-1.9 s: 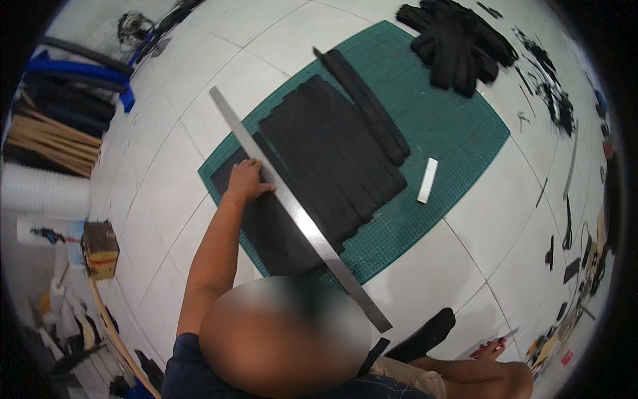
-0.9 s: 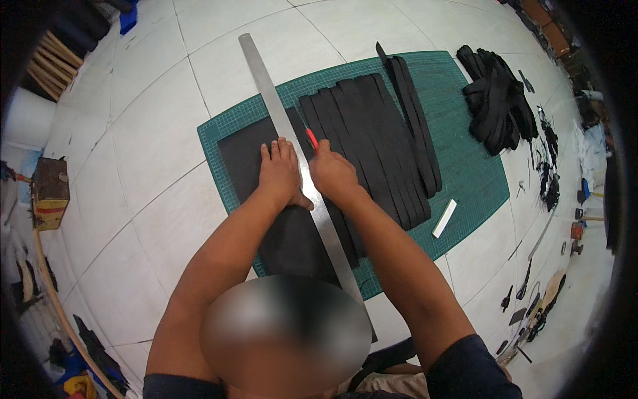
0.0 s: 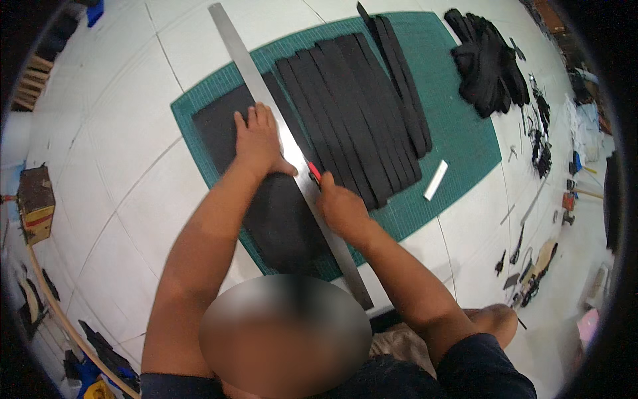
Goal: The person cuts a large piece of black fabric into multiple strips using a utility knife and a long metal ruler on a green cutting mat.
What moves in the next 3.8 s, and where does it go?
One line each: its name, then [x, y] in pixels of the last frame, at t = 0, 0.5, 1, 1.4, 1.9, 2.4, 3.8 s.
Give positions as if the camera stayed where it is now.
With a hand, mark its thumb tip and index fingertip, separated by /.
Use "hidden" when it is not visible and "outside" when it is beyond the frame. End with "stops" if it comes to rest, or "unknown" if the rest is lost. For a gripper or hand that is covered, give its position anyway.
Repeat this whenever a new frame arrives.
long metal ruler: [291, 150] [288, 159] [287, 150] [289, 147] [290, 155] [292, 162] [280, 159]
red utility knife: [314, 173] [364, 254] [275, 90] [269, 83] [343, 231] [372, 265] [335, 264]
left hand: [289, 175]/[264, 107] [286, 175]/[260, 109] [291, 176]/[269, 111] [291, 178]/[273, 110] [288, 175]/[263, 107] [275, 94]/[258, 79] [245, 109]/[232, 91]
right hand: [322, 198]/[329, 186] [370, 273]/[377, 264] [272, 111]/[287, 105] [264, 106]/[279, 98] [353, 254]/[356, 246] [366, 283]/[375, 274] [330, 277]/[341, 261]

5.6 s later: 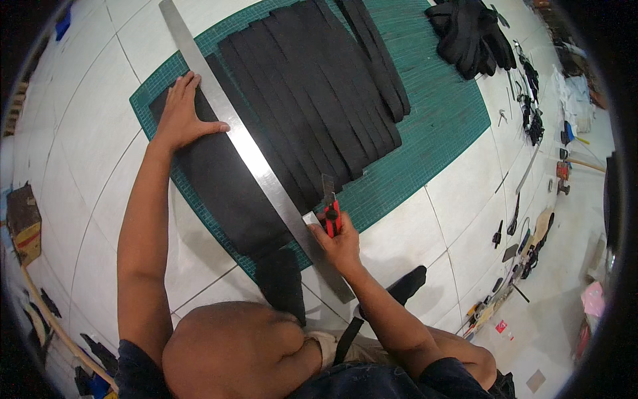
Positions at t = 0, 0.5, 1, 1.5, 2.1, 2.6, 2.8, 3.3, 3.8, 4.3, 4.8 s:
long metal ruler: hidden [249, 151] [247, 140] [236, 122] [234, 117] [234, 122] [235, 126] [247, 145] [251, 155] [251, 148] [245, 142]
red utility knife: [332, 214] [333, 212] [342, 205] [235, 38] [230, 44] [229, 38] outside [348, 193] [327, 207] [390, 188] [261, 105]
small silver rectangular bar: [315, 227] [314, 226] [315, 227] [224, 79] [223, 78] [215, 67] [227, 41] [324, 223] [313, 224] [368, 208] [377, 196]
right hand: [312, 227]/[327, 221] [313, 225]/[326, 214] [316, 219]/[332, 210] [221, 69]/[239, 56] [218, 71]/[238, 58] [216, 69]/[235, 55] [230, 25]/[251, 21] [323, 214]/[338, 201] [312, 222]/[327, 214] [369, 195]/[382, 194] [267, 129]/[279, 124]

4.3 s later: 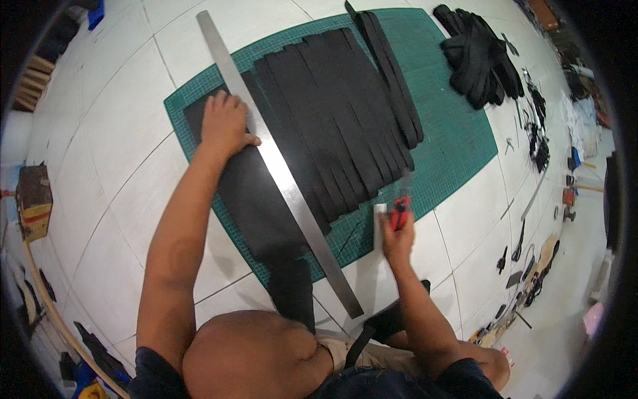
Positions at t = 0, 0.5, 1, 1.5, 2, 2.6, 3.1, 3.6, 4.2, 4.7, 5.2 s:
long metal ruler: [275, 164] [270, 157] [268, 150] [269, 152] [271, 154] [267, 151] [273, 159] [268, 163] [270, 162] [268, 155] [267, 152]
red utility knife: [401, 209] [289, 124] [248, 90] [306, 196] [320, 179] [243, 84] [311, 205] [352, 250] [354, 256] [256, 100] [249, 91]
small silver rectangular bar: [380, 226] [390, 214] stops
left hand: [254, 145]/[241, 104] [266, 173]/[238, 108] [267, 177]/[245, 109] [266, 173]/[241, 107] [267, 173]/[242, 105] [266, 176]/[250, 112] [265, 175]/[244, 106] [261, 147]/[235, 106] [240, 83]/[232, 69] [246, 130]/[232, 87] [245, 129]/[231, 88]
right hand: [381, 215]/[394, 215] [292, 146]/[303, 143] [244, 109]/[261, 104] [317, 221]/[322, 210] [327, 205]/[336, 198] [240, 101]/[256, 94] [322, 227]/[327, 219] [352, 272]/[362, 265] [353, 272]/[360, 265] [261, 124]/[271, 118] [254, 115]/[263, 104]

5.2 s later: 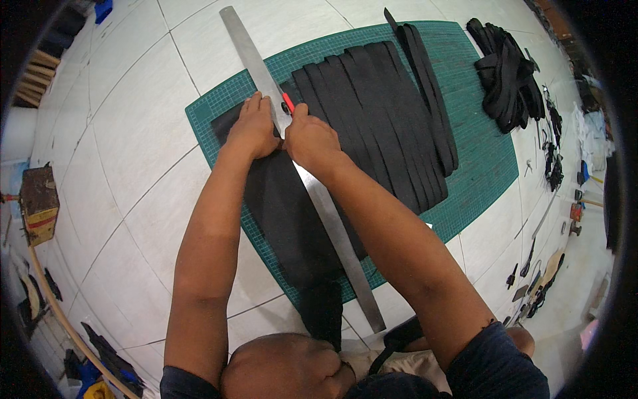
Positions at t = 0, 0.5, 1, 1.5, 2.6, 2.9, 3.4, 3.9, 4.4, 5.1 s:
long metal ruler: [302, 170] [303, 175] [300, 170] [300, 180] [309, 196] [317, 189] [311, 180] [301, 180] [302, 186] [302, 190]
red utility knife: [288, 104] [297, 122] [483, 230] [542, 375] [547, 373] [546, 309] [361, 269] [354, 277] [429, 226] [379, 258]
small silver rectangular bar: [429, 226] [429, 226] [429, 226] [429, 226] [429, 226] [429, 226] [429, 226] [429, 226] [415, 252] [361, 276]
left hand: [279, 144]/[264, 96] [281, 145]/[266, 97] [283, 88]/[270, 72] [283, 79]/[276, 69] [277, 197]/[266, 160] [293, 170]/[271, 137] [273, 151]/[259, 110] [272, 155]/[258, 116] [284, 167]/[261, 110] [278, 166]/[257, 104]
right hand: [294, 132]/[302, 120] [305, 148]/[310, 135] [450, 227]/[459, 221] unknown

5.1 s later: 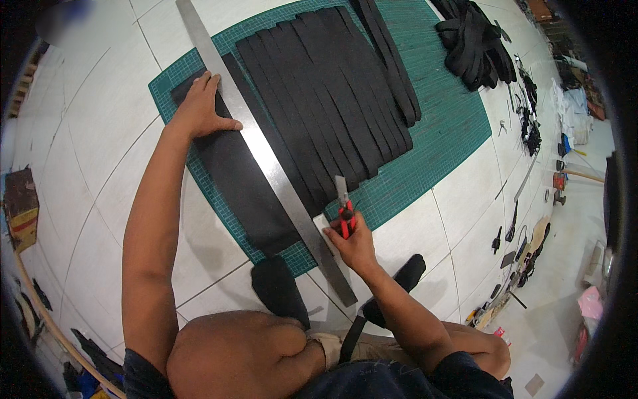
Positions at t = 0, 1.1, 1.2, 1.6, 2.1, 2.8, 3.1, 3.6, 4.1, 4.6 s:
long metal ruler: [261, 153] [255, 135] [254, 133] [248, 123] [248, 123] [259, 154] [263, 158] [261, 158] [259, 155] [260, 145]
red utility knife: [346, 216] [329, 102] [298, 69] [246, 42] [243, 45] [369, 197] [337, 214] [326, 215] [387, 170] [248, 85]
small silver rectangular bar: [326, 233] [298, 142] [272, 109] [238, 77] [238, 77] [340, 219] [322, 230] [319, 229] [363, 214] [363, 214]
left hand: [236, 130]/[214, 74] [223, 90]/[218, 78] [224, 90]/[218, 78] [222, 93]/[218, 79] [222, 94]/[218, 80] [221, 93]/[211, 76] [236, 136]/[212, 75] [234, 136]/[210, 76] [242, 146]/[221, 97] [255, 160]/[228, 95]
right hand: [326, 229]/[342, 221] [298, 130]/[318, 118] [271, 100]/[291, 86] [233, 70]/[253, 56] [233, 71]/[251, 62] [339, 211]/[351, 203] [320, 224]/[335, 217] [317, 225]/[334, 222] [369, 176]/[382, 177] [251, 110]/[264, 102]

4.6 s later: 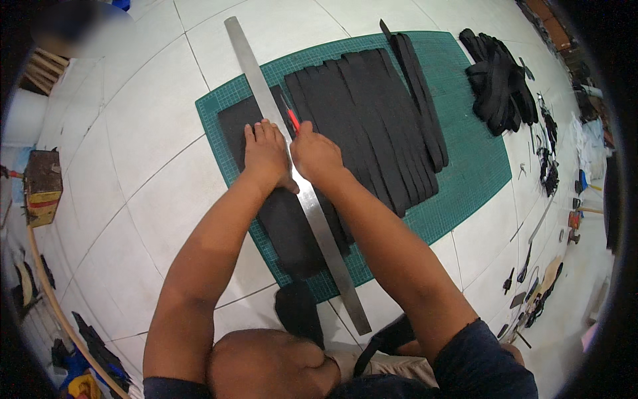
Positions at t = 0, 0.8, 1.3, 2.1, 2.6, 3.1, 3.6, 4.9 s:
long metal ruler: [298, 177] [297, 171] [294, 174] [298, 165] [294, 164] [293, 168] [297, 182] [291, 164]
red utility knife: [293, 119] [322, 195] [359, 265] [281, 104] [280, 97] [294, 145] [362, 287] [344, 273]
left hand: [292, 190]/[273, 124] [294, 192]/[273, 123] [288, 193]/[266, 124] [296, 194]/[278, 128] [294, 196]/[276, 127] [293, 194]/[273, 127] [290, 193]/[268, 123] [262, 126]/[249, 109]
right hand: [294, 143]/[306, 137] [328, 220]/[336, 209] [364, 290]/[372, 281] [282, 133]/[296, 123] [279, 120]/[293, 113] [301, 167]/[309, 157] [366, 308]/[374, 301] [334, 288]/[349, 274]

